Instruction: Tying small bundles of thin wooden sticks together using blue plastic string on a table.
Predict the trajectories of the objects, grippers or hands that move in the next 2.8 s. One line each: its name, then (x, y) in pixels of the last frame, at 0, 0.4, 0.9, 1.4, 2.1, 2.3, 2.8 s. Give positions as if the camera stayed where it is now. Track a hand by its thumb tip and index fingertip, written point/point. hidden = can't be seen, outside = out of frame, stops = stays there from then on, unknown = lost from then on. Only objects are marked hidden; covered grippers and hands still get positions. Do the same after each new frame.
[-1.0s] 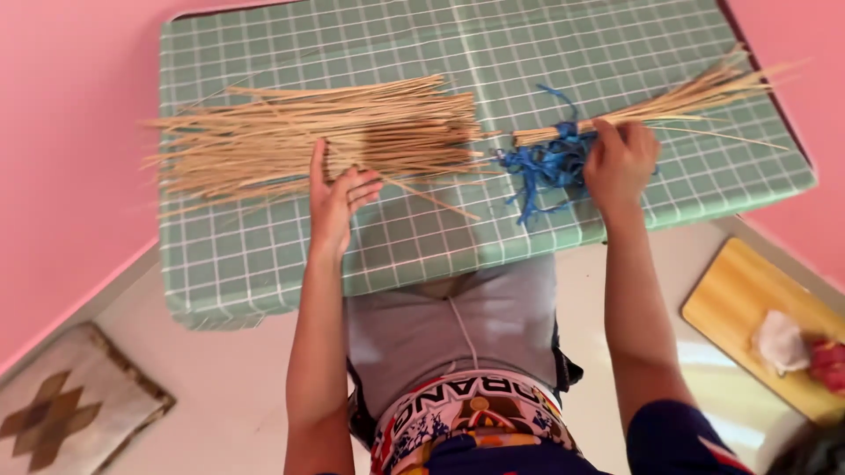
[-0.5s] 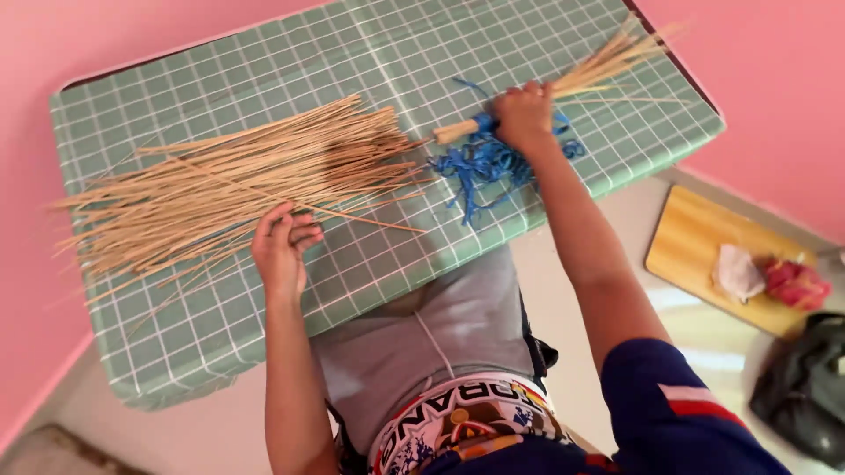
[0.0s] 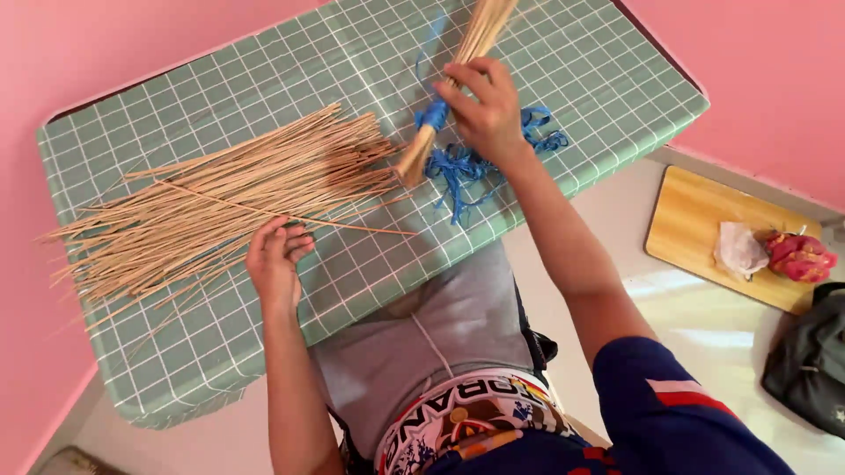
small bundle of thin wooden sticks: (467, 59) (336, 136) (303, 230) (265, 249) (230, 249) (226, 233) (258, 195)
blue plastic string tie: (433, 115) (408, 189) (392, 183) (410, 166) (461, 120) (423, 125) hidden
left hand: (284, 230)/(286, 217) (332, 208)/(347, 207) (277, 218)/(291, 218) (246, 231)/(258, 233) (208, 236)/(219, 239) (212, 210)/(228, 213) (258, 178)/(293, 192)
right hand: (443, 104)/(436, 86) (385, 187)/(382, 166) (376, 203)/(381, 180) (408, 172)/(421, 168) (492, 105)/(466, 125) (446, 153)/(440, 143) (417, 201)/(406, 197)

